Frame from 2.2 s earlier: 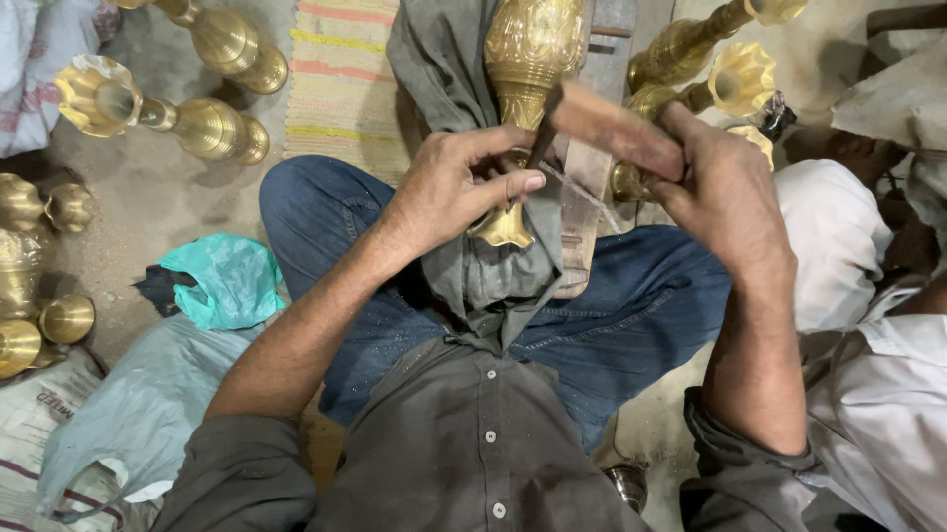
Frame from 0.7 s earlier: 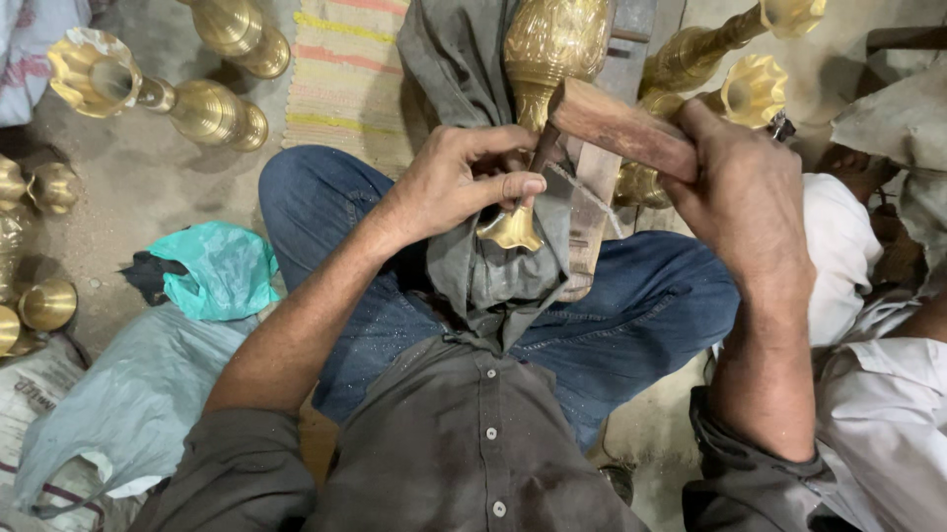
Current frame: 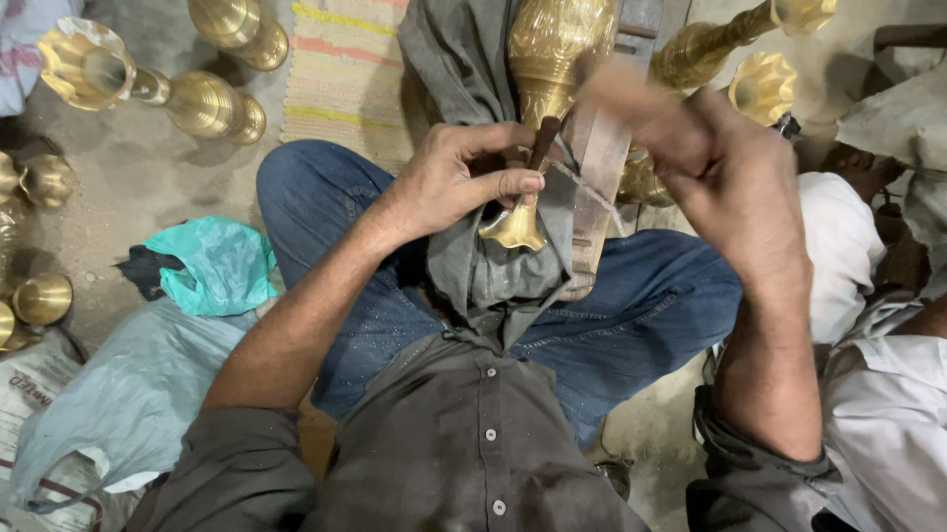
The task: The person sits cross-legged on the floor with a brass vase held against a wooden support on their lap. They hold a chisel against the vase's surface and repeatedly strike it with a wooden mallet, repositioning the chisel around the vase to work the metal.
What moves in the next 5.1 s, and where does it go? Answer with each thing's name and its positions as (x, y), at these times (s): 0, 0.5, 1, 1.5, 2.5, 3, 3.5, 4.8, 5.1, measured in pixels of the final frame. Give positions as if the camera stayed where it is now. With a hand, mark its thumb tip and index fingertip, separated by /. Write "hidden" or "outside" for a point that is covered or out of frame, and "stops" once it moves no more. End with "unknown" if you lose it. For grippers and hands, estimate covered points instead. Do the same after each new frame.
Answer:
wooden mallet: (647, 112) (677, 78) (628, 132) (624, 133) (514, 237) (590, 175) (586, 73) (622, 120) (612, 129)
small dark metal chisel: (542, 145) (540, 145) (537, 146) (537, 146) (355, 116) (478, 80) (434, 78) (537, 126) (527, 132)
knotted white rope: (582, 183) (582, 183) (582, 183) (582, 183) (582, 183) (579, 181) (542, 141) (588, 175) (595, 180)
left hand: (537, 185)/(547, 154) (534, 186)/(540, 156) (528, 188)/(533, 149) (529, 187)/(536, 150) (381, 141)/(374, 113) (488, 122)/(483, 100) (477, 63)/(471, 60) (533, 170)/(526, 124) (525, 174)/(517, 132)
right hand: (659, 165)/(685, 123) (664, 156)/(695, 117) (664, 170)/(675, 128) (671, 176)/(684, 136) (525, 248)/(543, 223) (557, 221)/(583, 183) (557, 106)/(603, 64) (591, 168)/(632, 138) (607, 194)/(638, 144)

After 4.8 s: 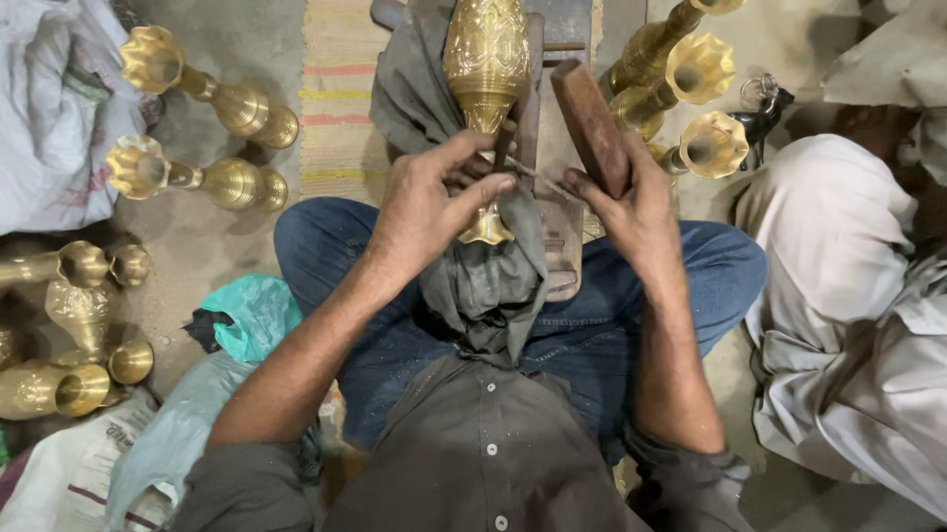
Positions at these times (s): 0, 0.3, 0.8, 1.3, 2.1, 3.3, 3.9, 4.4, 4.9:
wooden mallet: (590, 127) (583, 137) (575, 127) (597, 122) (619, 100) (594, 143) (593, 143) (603, 126) (625, 81)
small dark metal chisel: (503, 148) (498, 155) (517, 154) (520, 158) (519, 158) (523, 161) (518, 163) stops
left hand: (506, 186)/(494, 148) (501, 192)/(491, 157) (517, 193)/(507, 154) (519, 193)/(509, 152) (518, 194)/(509, 159) (523, 196)/(515, 160) (512, 200)/(506, 169) (515, 196)/(509, 161) (511, 195)/(512, 162)
right hand: (571, 177)/(606, 141) (592, 197)/(610, 145) (603, 183)/(613, 130) (612, 185)/(627, 143) (613, 191)/(626, 132) (620, 187)/(632, 136) (625, 185)/(647, 140) (632, 173)/(639, 123) (643, 167)/(643, 92)

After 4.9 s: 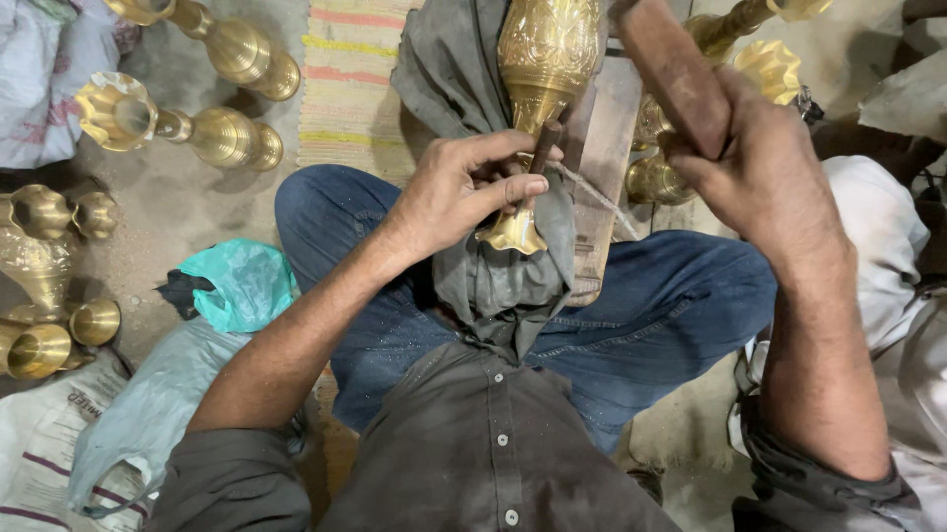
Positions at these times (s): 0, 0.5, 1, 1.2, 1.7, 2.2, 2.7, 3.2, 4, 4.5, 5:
wooden mallet: (675, 77) (629, 122) (658, 98) (640, 117) (677, 68) (628, 129) (619, 136) (647, 129) (676, 111) (651, 107) (669, 92)
small dark metal chisel: (543, 149) (540, 152) (537, 150) (538, 151) (535, 154) (531, 158) (522, 158) (563, 124) (560, 116) stops
left hand: (540, 188)/(541, 150) (535, 188)/(542, 158) (534, 193)/(543, 162) (535, 192)/(541, 163) (534, 194)/(543, 164) (530, 197)/(545, 166) (523, 197)/(533, 175) (557, 166)/(556, 114) (555, 158)/(553, 109) stops
right hand: (677, 172)/(692, 92) (668, 156)/(687, 112) (667, 156)/(687, 102) (673, 157)/(691, 107) (676, 141)/(690, 111) (673, 168)/(690, 125) (669, 154)/(692, 126) (654, 190)/(679, 155) (675, 157)/(708, 119) (684, 151)/(716, 109) (683, 146)/(714, 112)

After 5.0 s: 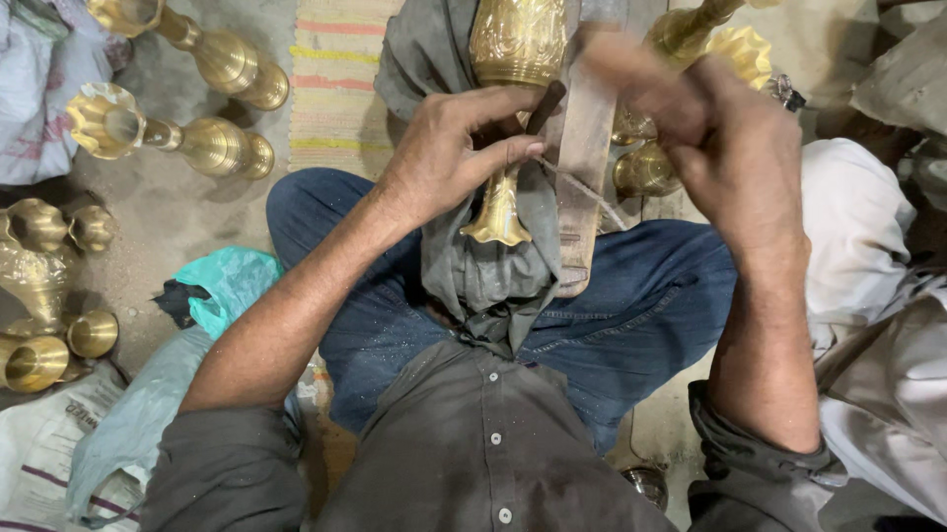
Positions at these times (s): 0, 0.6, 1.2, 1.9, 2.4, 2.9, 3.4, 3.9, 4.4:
wooden mallet: (645, 83) (617, 92) (610, 77) (575, 77) (567, 36) (579, 27) (504, 63) (676, 131) (557, 396)
small dark metal chisel: (543, 111) (541, 113) (540, 114) (533, 118) (528, 116) (530, 120) (522, 125) (377, 121) (355, 132)
left hand: (539, 152)/(536, 98) (535, 153)/(530, 103) (536, 155)/(535, 108) (531, 156)/(529, 113) (528, 165)/(539, 117) (528, 163)/(538, 120) (525, 166)/(534, 121) (404, 133)/(396, 100) (376, 133)/(362, 108)
right hand: (663, 136)/(690, 100) (673, 132)/(686, 77) (677, 126)/(701, 82) (683, 118)/(704, 84) (662, 104)/(692, 52) (691, 103)/(708, 62) (670, 84)/(698, 62) (688, 200)/(740, 145) (657, 284)/(678, 274)

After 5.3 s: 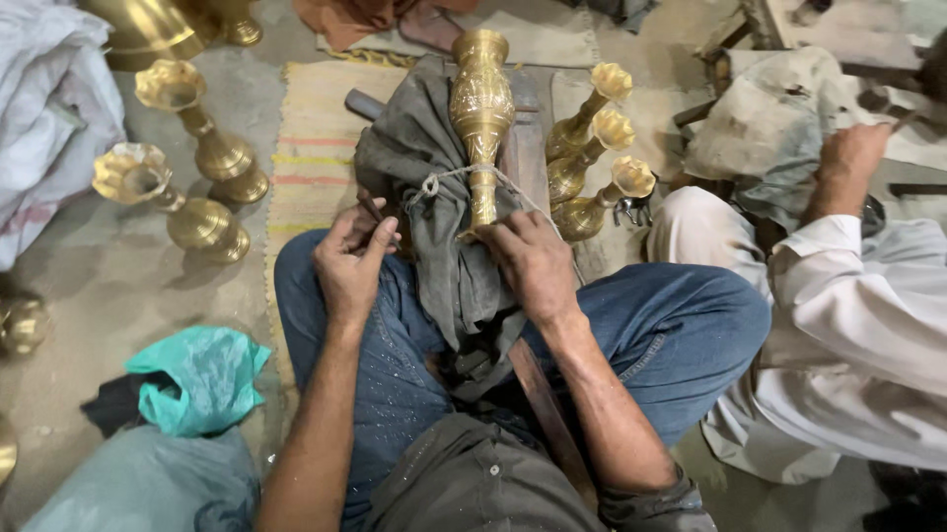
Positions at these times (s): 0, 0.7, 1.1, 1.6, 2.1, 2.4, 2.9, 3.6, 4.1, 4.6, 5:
wooden mallet: (550, 418) (550, 418) (550, 418) (550, 418) (550, 418) (550, 418) (550, 418) (566, 446) (633, 367) (691, 298) (589, 137)
small dark metal chisel: (371, 208) (371, 216) (347, 215) (348, 192) (353, 218) (341, 222) (343, 224) (375, 216) (489, 161) stops
left hand: (392, 213)/(382, 192) (390, 222)/(380, 203) (370, 214)/(359, 199) (373, 191)/(358, 173) (372, 218)/(359, 201) (363, 224)/(349, 208) (363, 227)/(349, 210) (403, 213)/(389, 187) (493, 188)/(482, 160) stops
right hand: (491, 244)/(486, 231) (511, 265)/(512, 252) (483, 268)/(481, 244) (463, 278)/(456, 247) (484, 283)/(467, 252) (489, 281)/(474, 251) (487, 282)/(487, 262) (513, 398)/(532, 372) (527, 463)/(508, 415) (677, 343)/(698, 325) (578, 185)/(593, 153)

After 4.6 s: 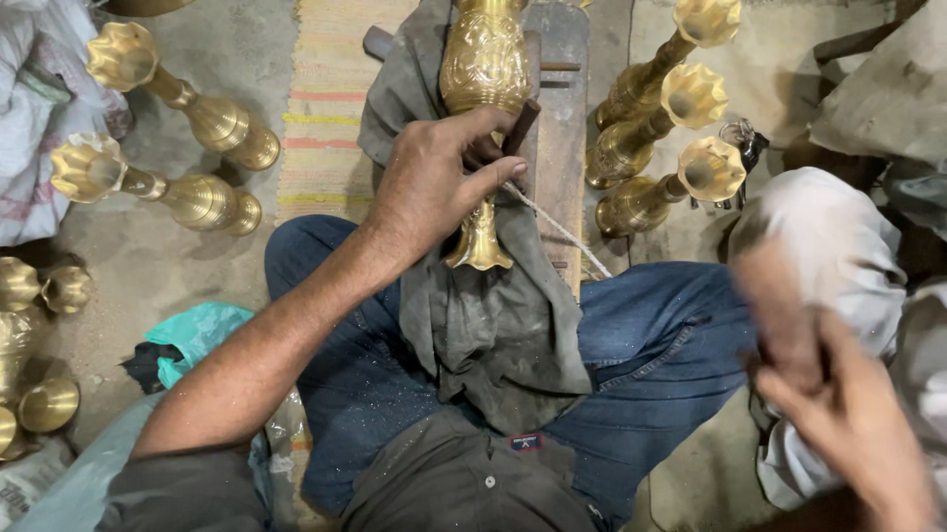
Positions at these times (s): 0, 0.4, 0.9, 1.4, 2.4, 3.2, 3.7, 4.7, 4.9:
wooden mallet: (780, 318) (642, 116) (609, 121) (644, 76) (602, 77) (583, 85) (622, 39) (565, 44) (562, 63)
right hand: (747, 366)/(785, 346) (636, 163)/(665, 118) (640, 158)/(661, 110) (638, 160)/(652, 105) (624, 141)/(638, 82) (631, 128)/(645, 77) (647, 125)/(663, 69) (623, 92)/(636, 29) (634, 95)/(636, 35)

